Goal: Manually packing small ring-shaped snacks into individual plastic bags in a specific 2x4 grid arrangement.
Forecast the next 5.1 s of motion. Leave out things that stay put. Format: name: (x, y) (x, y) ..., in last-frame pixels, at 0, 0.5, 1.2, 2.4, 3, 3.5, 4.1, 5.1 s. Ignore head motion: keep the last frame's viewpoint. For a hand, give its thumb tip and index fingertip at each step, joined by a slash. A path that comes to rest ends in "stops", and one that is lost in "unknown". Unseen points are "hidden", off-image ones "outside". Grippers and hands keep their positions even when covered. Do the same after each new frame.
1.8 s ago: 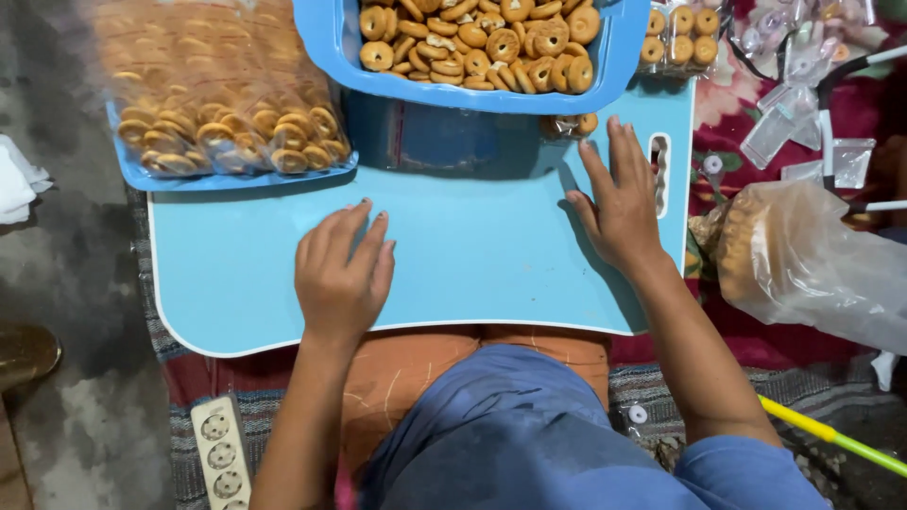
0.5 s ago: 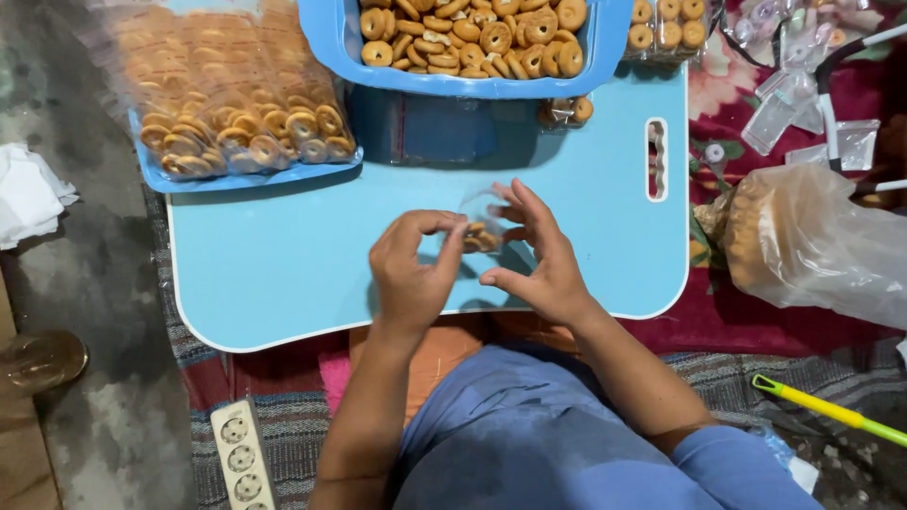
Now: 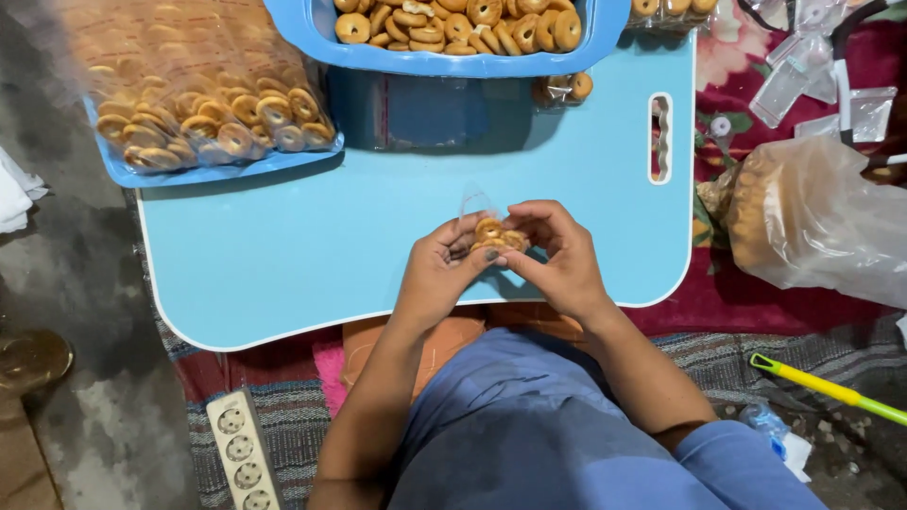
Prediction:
small clear bag of ring biscuits: (495, 234) (504, 244) (495, 243) (497, 241) (485, 214) (485, 209) (479, 209) (488, 217)
left hand: (501, 251)/(496, 212) (505, 263)/(501, 222) (506, 263)/(495, 203) (499, 253)/(500, 241) (535, 281)/(515, 224) (534, 265)/(513, 219) stops
right hand: (494, 260)/(509, 210) (505, 271)/(510, 213) (500, 252)/(508, 196) (512, 246)/(515, 201) (549, 204)/(558, 165) (532, 195)/(510, 190) (483, 165)/(497, 179) (536, 106)/(547, 125)

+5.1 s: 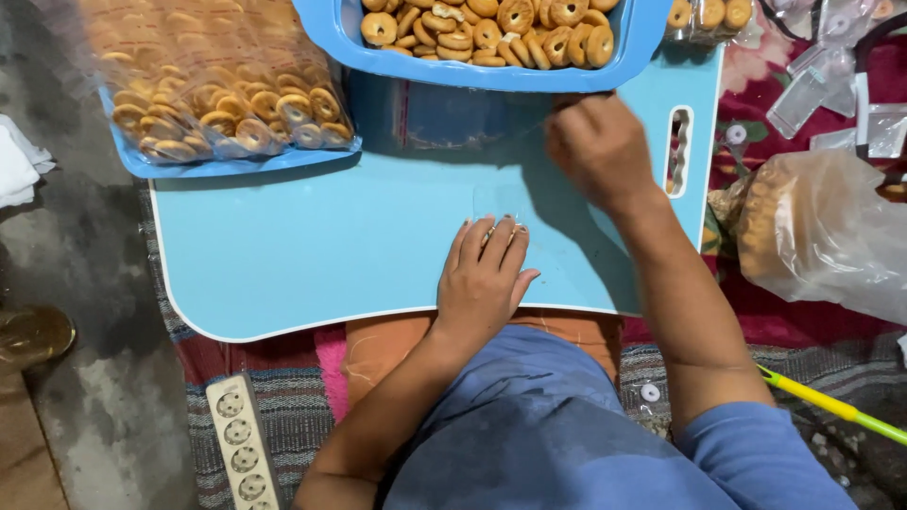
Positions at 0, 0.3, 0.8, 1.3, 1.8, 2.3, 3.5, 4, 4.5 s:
small clear bag of ring biscuits: (499, 222) (504, 229) (506, 244) (503, 246) (504, 202) (511, 220) (500, 235) (506, 238) (505, 243)
left hand: (540, 267)/(525, 232) (537, 274)/(522, 230) (523, 272)/(504, 222) (489, 224)/(473, 195) (493, 191)/(492, 193) (495, 210)/(486, 172) (469, 210)/(478, 204) (482, 211)/(476, 229) (488, 215)/(477, 233)
right hand: (553, 113)/(564, 132) (708, 240)/(711, 223) (730, 244)/(736, 191) (694, 230)/(688, 218) (542, 214)/(538, 161) (530, 207)/(528, 204) (530, 208)/(525, 210) (535, 199)/(531, 213) (532, 202)/(536, 222)

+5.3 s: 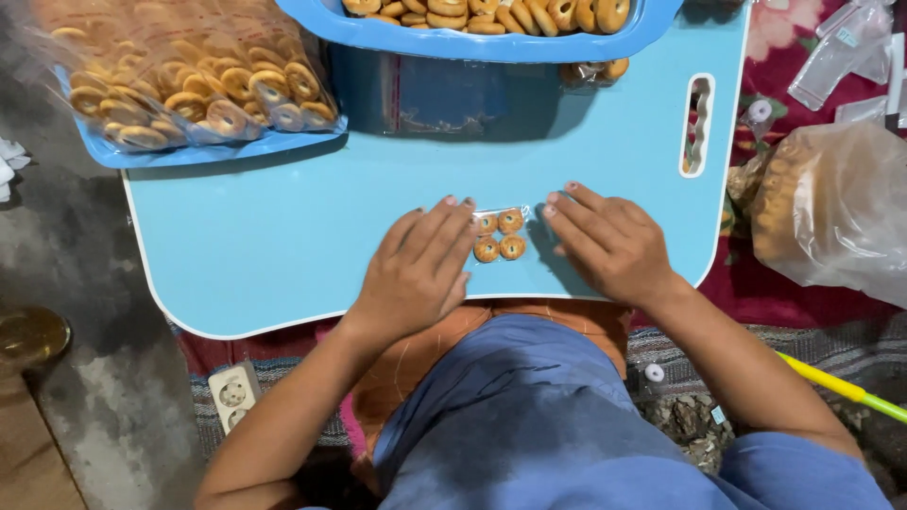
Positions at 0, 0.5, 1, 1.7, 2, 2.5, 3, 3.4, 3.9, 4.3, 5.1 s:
small clear bag of ring biscuits: (499, 235) (500, 237) (509, 312) (530, 237) (533, 249) (543, 210) (632, 59) (636, 68) (605, 62) (593, 70) (599, 59)
left hand: (471, 265)/(477, 221) (500, 305)/(500, 244) (500, 306)/(507, 282) (499, 241)/(512, 212) (505, 243)/(519, 218) (494, 215)/(490, 208) (485, 221)/(478, 188) (488, 223)/(483, 194) (487, 221)/(483, 196) (487, 223)/(483, 199) (478, 224)/(482, 205)
right hand: (553, 248)/(540, 207) (531, 292)/(547, 199) (502, 338)/(494, 277) (552, 228)/(546, 217) (551, 221)/(545, 216) (583, 178)/(576, 181) (676, 30)/(672, 25) (679, 55)/(681, 41) (601, 86)/(629, 43) (596, 85)/(622, 39) (604, 91)/(612, 98)

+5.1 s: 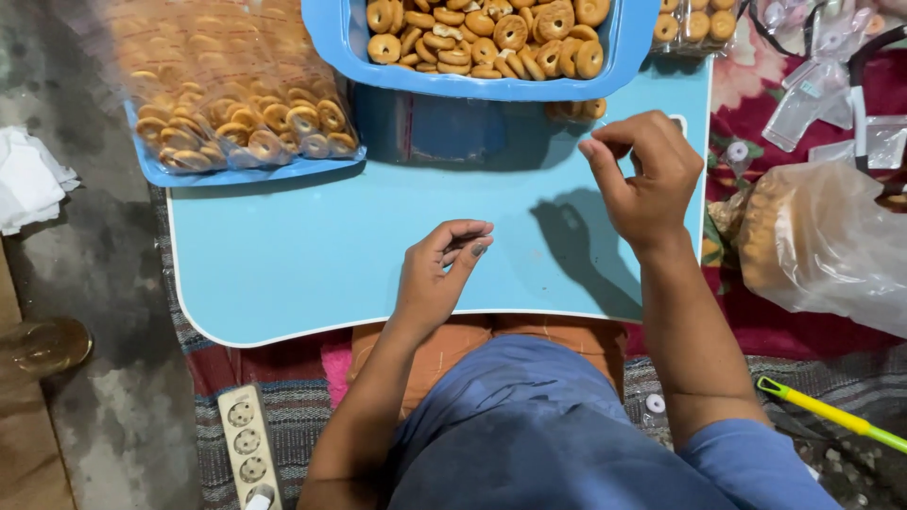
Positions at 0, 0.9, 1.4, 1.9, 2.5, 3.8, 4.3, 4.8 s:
small clear bag of ring biscuits: hidden hidden (333, 118) (320, 119) (488, 209) (494, 243) (501, 243) (493, 234)
single ring biscuit: hidden (542, 171) (594, 85) hidden hidden hidden hidden hidden
left hand: (482, 244)/(486, 228) (475, 250)/(478, 232) (348, 161)/(350, 146) (334, 125)/(334, 128) (495, 225)/(467, 177) (504, 247)/(506, 206) (511, 243)/(514, 210) (499, 249)/(490, 199)
right hand: (586, 130)/(594, 136) (549, 166)/(550, 155) (586, 84)/(605, 64) (490, 189)/(488, 179) (483, 231)/(492, 187) (515, 190)/(516, 205) (534, 182)/(526, 197) (798, 160)/(790, 157)

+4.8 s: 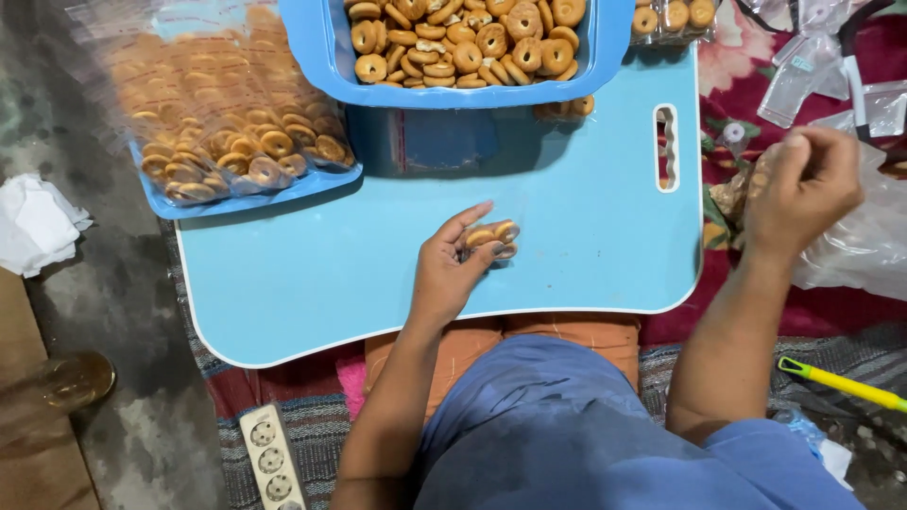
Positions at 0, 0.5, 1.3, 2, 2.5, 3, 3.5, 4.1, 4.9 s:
small clear bag of ring biscuits: (492, 238) (490, 237) (500, 235) (508, 235) (512, 233) (517, 246) (504, 246) (504, 242) (502, 249)
left hand: (498, 252)/(486, 203) (492, 249)/(488, 209) (497, 238)/(499, 211) (513, 246)/(505, 212) (495, 232)/(500, 227) (500, 245)/(498, 236) (481, 231)/(486, 222) (478, 223)/(478, 228) (478, 214)/(471, 229)
right hand: (793, 140)/(785, 137) (742, 232)/(739, 193) (665, 200)/(670, 191) (531, 238)/(529, 228) (531, 233)/(531, 226) (532, 235)/(533, 227) (530, 223)/(527, 220) (520, 211)/(534, 214) (520, 222)/(522, 227)

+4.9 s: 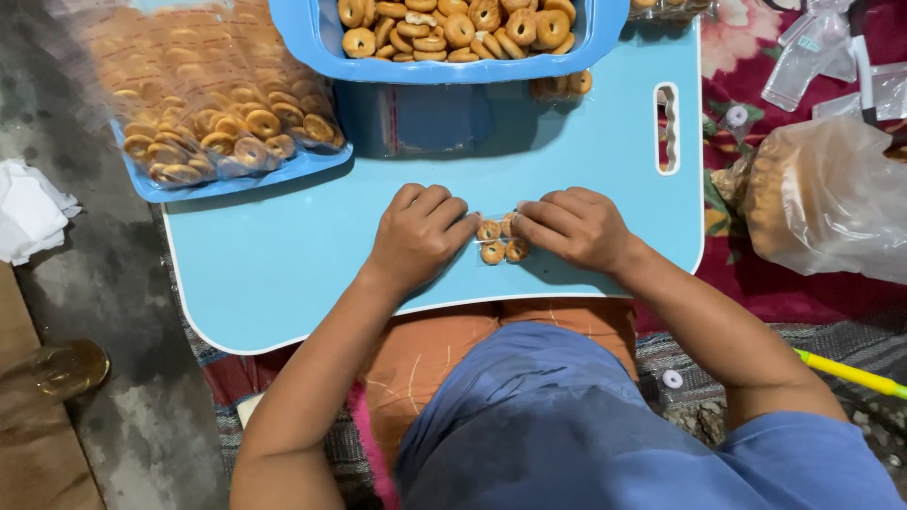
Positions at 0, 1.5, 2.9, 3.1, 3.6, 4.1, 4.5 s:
small clear bag of ring biscuits: (500, 241) (532, 254) (532, 254) (532, 254) (532, 254) (532, 254) hidden
light blue lap table: (432, 163) (432, 163) (432, 163) (432, 163) (473, 158) stops
left hand: (476, 204)/(468, 221) (506, 303)/(509, 241) (518, 287)/(515, 239) (525, 308)/(532, 262) (226, 242)/(226, 267) (224, 259)/(227, 284) (447, 219)/(434, 202)
right hand: (519, 212)/(521, 217) (517, 274)/(519, 213) (524, 261)/(519, 225) (534, 273)/(529, 240) (712, 166)/(719, 154) (700, 169)/(718, 154) (512, 301)/(500, 258)

